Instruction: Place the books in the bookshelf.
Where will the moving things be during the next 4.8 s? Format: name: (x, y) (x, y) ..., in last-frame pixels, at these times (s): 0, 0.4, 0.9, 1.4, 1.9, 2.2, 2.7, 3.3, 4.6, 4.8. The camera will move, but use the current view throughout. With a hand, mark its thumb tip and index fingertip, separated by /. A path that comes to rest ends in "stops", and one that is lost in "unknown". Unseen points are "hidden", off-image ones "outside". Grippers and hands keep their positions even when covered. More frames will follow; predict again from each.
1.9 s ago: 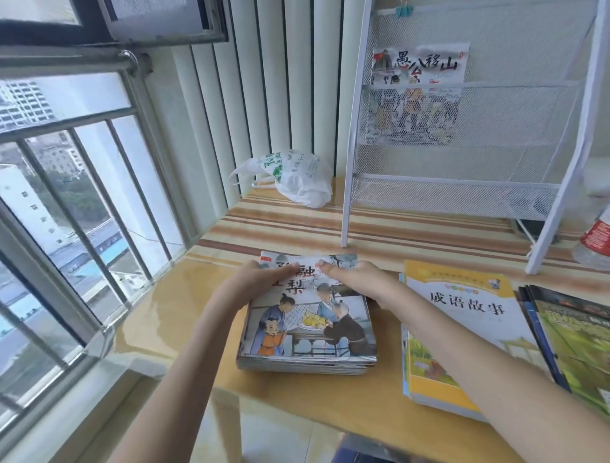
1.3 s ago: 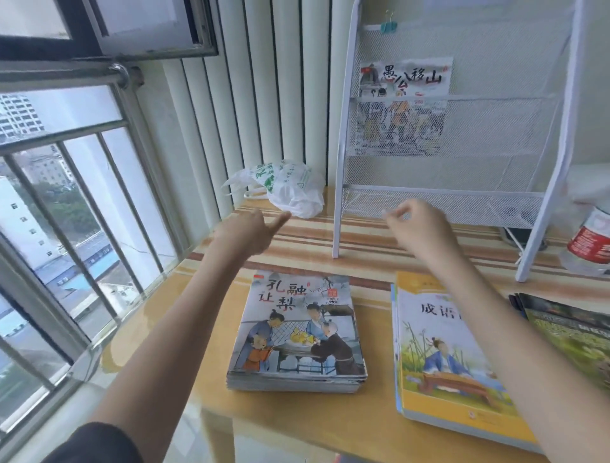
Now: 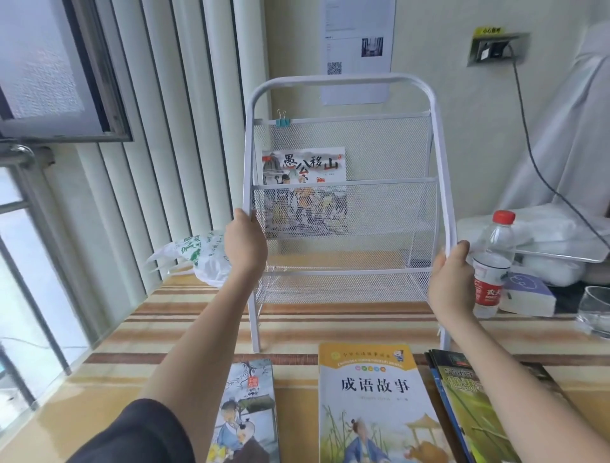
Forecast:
white picture book 愚公移山: (305, 193) (305, 193) (307, 193) (330, 130) (304, 228) (244, 337) (228, 419) (219, 421) (223, 424) (224, 422)
picture book stack 孔融让梨: (243, 415) (243, 415) (243, 415) (243, 415) (243, 415) (243, 415) (243, 415) (243, 415) outside outside
left hand: (249, 210)/(248, 223) (257, 209)/(230, 202) (281, 165)/(276, 160) (279, 165)/(257, 139) (252, 249)/(260, 236) (183, 345)/(200, 346) (178, 425)/(161, 388) (167, 399)/(171, 405) (154, 410)/(160, 406) (156, 405)/(162, 402)
right hand: (445, 252)/(461, 247) (437, 246)/(462, 239) (330, 171)/(345, 172) (362, 121)/(364, 127) (343, 209)/(357, 200) (287, 309)/(308, 300) (267, 383)/(287, 341) (257, 391)/(275, 371) (257, 399)/(275, 404) (253, 396)/(261, 405)

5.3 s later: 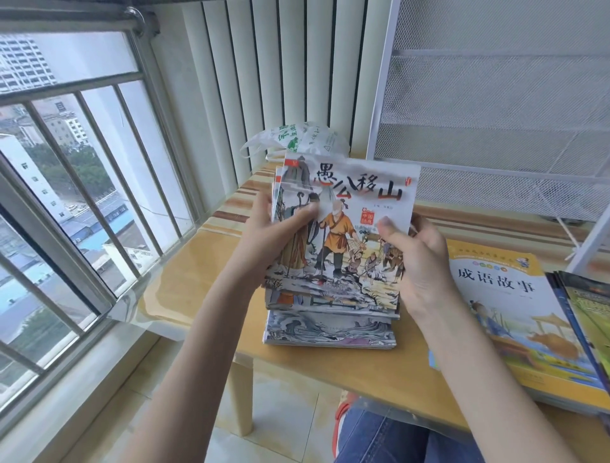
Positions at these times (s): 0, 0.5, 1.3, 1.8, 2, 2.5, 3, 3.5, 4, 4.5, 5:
white picture book 愚公移山: (341, 229) (331, 239) (356, 193) outside outside (446, 52) (444, 60) (444, 64) (444, 63) (451, 55) (451, 55)
picture book stack 孔融让梨: (332, 302) (338, 187) (358, 138) hidden hidden hidden hidden hidden hidden hidden hidden
grey picture book stack 精卫填海: (330, 330) (330, 330) (330, 330) (330, 330) (330, 330) (330, 330) (330, 330) (330, 330) (330, 330) (330, 330) (339, 293)
left hand: (320, 207)/(294, 199) (295, 160)/(290, 154) (347, 126)/(328, 132) outside outside outside outside outside (426, 7)/outside (313, 206)/(290, 185) (293, 247)/(285, 243)
right hand: (376, 223)/(381, 211) (396, 157)/(373, 170) (421, 115)/(431, 157) outside outside outside outside/(515, 3) outside outside (365, 230)/(379, 213) (366, 281)/(383, 258)

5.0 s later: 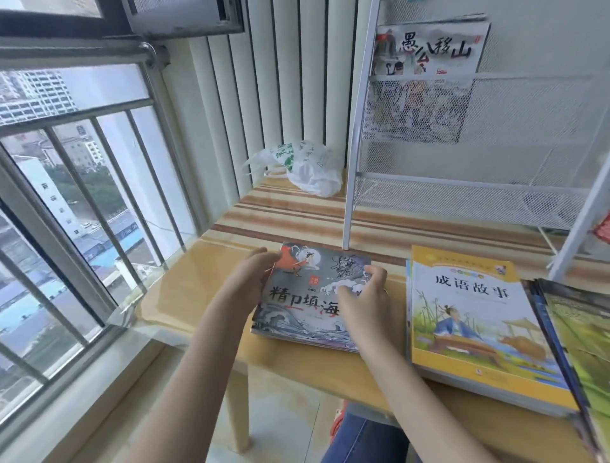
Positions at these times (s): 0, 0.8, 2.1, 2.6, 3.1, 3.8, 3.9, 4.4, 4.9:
grey picture book stack 精卫填海: (313, 296) (316, 243) (318, 250) (503, 32) outside (544, 79) (545, 79) (540, 85) (547, 78)
left hand: (281, 256)/(275, 253) (291, 214)/(283, 191) (307, 216)/(295, 221) outside/(450, 18) outside (534, 40)/(499, 18) (533, 40)/(499, 20) (523, 18)/(498, 19) (506, 67)/(495, 21)
right hand: (348, 288)/(365, 266) (361, 219)/(370, 207) (383, 189)/(371, 224) outside outside outside/(553, 32) outside/(556, 20) (559, 3)/(561, 9) (524, 73)/(554, 30)

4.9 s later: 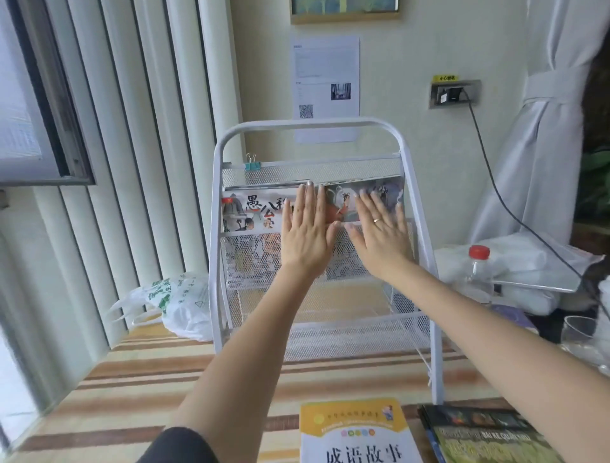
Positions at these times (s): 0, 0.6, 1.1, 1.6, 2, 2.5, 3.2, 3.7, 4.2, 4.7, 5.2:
yellow idiom storybook stack: (357, 437) outside outside outside outside outside outside outside outside outside (281, 241)
left hand: (335, 219)/(316, 187) (333, 418)/(304, 375) (296, 452)/(325, 441) (359, 457)/(344, 441) (342, 451)/(298, 373) (294, 380)/(306, 376) (331, 447)/(313, 411) (317, 443)/(297, 410) (311, 443)/(293, 408) (318, 461)/(298, 423) (271, 225)/(257, 214)
right hand: (349, 222)/(359, 192) (366, 453)/(395, 397) outside/(391, 434) (401, 452)/(408, 422) (412, 423)/(399, 385) (386, 357)/(389, 373) (425, 375)/(401, 349) (418, 379)/(383, 372) (392, 426)/(371, 383) (373, 433)/(368, 410) (315, 210)/(320, 204)

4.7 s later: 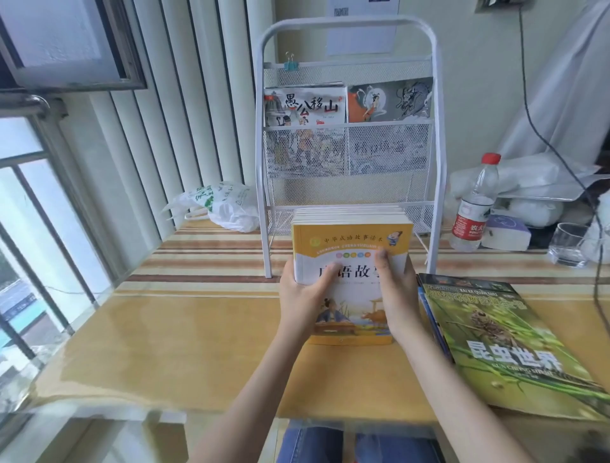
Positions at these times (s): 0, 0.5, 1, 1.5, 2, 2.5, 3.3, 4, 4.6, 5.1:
yellow idiom storybook stack: (350, 279) (320, 114) (303, 146) (300, 165) (302, 171) (304, 173) stops
green insect book stack: (500, 339) (500, 339) (500, 339) (500, 339) (500, 339) (500, 339) (500, 339) (492, 334) (515, 307) (483, 254)
left hand: (338, 264)/(323, 254) (311, 105)/(298, 102) (294, 144)/(284, 139) (295, 153)/(261, 126) (295, 150)/(268, 126) (286, 146)/(265, 130) (310, 137)/(297, 119) (432, 276)/(429, 280) (480, 256)/(467, 252) (453, 187)/(440, 187)
right hand: (376, 243)/(374, 243) (347, 97)/(352, 93) (325, 129)/(329, 132) (322, 140)/(327, 143) (314, 154)/(330, 152) (309, 124)/(310, 124) (325, 159)/(334, 119) (506, 323)/(526, 301) (538, 280)/(546, 272) (510, 220)/(511, 223)

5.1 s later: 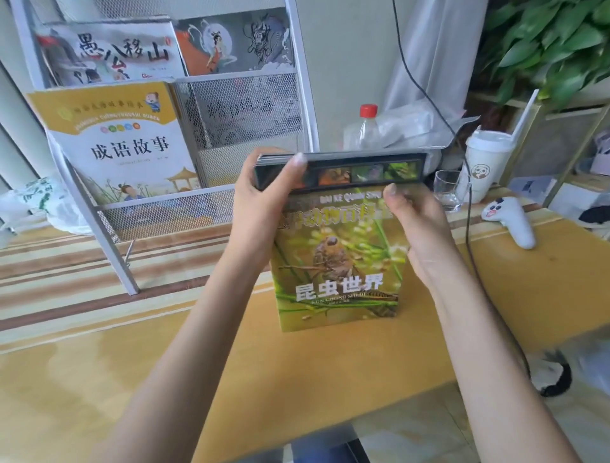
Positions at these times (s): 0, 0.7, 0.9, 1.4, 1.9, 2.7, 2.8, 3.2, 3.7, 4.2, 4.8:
white mesh book rack: (191, 119) (191, 119) (191, 119) (191, 119) (191, 119) (195, 125) (195, 126) (196, 129) (194, 141) (195, 149) (200, 147)
white picture book 愚公移山: (114, 57) (114, 57) (114, 57) (114, 57) (114, 57) (114, 57) (114, 57) (114, 57) (114, 57) (114, 57) (128, 81)
green insect book stack: (340, 243) (313, 244) (281, 162) (252, 90) (256, 131) (252, 142) stops
left hand: (302, 158)/(293, 158) (265, 167)/(255, 171) (213, 41)/(202, 58) outside (213, 36)/(188, 47) (65, 102)/(31, 94) (65, 127)/(78, 141) (70, 134)/(86, 152) (33, 146)/(60, 158) (9, 158)/(50, 171) (122, 48)/(126, 11)
right hand: (376, 188)/(380, 190) (340, 191)/(337, 190) (309, 94)/(309, 92) (268, 13)/(268, 9) (258, 63)/(268, 0) (299, 121)/(300, 156) (303, 126)/(301, 166) (307, 128)/(302, 158) (320, 143)/(315, 179) (325, 144)/(321, 183) (143, 34)/(160, 9)

